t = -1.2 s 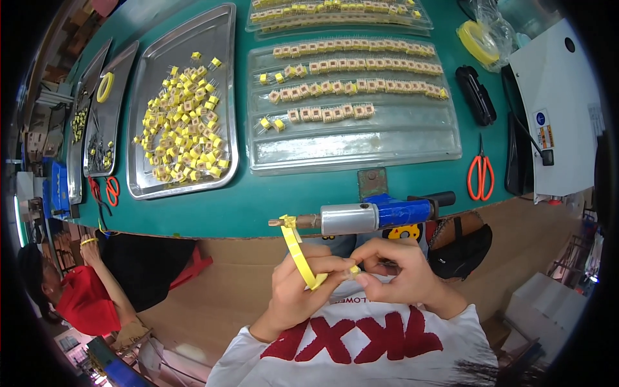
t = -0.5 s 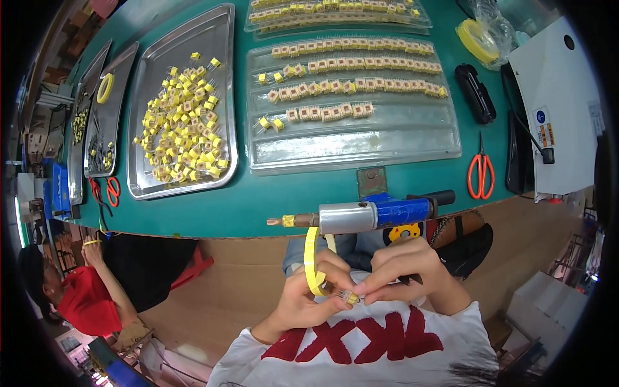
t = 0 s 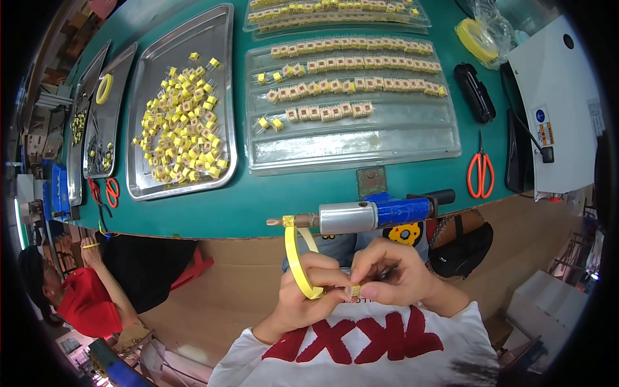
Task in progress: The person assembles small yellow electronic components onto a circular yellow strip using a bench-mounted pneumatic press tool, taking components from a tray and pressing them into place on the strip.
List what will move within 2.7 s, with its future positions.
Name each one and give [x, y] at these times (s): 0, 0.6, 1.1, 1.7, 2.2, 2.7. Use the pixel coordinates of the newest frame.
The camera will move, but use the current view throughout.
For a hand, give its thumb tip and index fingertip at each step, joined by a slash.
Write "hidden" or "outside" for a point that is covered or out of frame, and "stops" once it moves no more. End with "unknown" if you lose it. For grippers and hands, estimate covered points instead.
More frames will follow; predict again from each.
yellow tape roll: [303, 260] [300, 260] [295, 259] [296, 259] [293, 257] [293, 248]
small yellow transformer component: [353, 291] [348, 292] [346, 290] [351, 287] [345, 283] [333, 284]
left hand: [355, 291]/[349, 281] [356, 291]/[343, 277] [352, 291]/[340, 276] [350, 284]/[342, 275] [345, 281]/[335, 272] [335, 289]/[329, 273]
right hand: [360, 297]/[355, 278] [361, 300]/[350, 277] [359, 298]/[347, 278] [357, 295]/[349, 276] [354, 295]/[343, 276] [351, 284]/[337, 287]

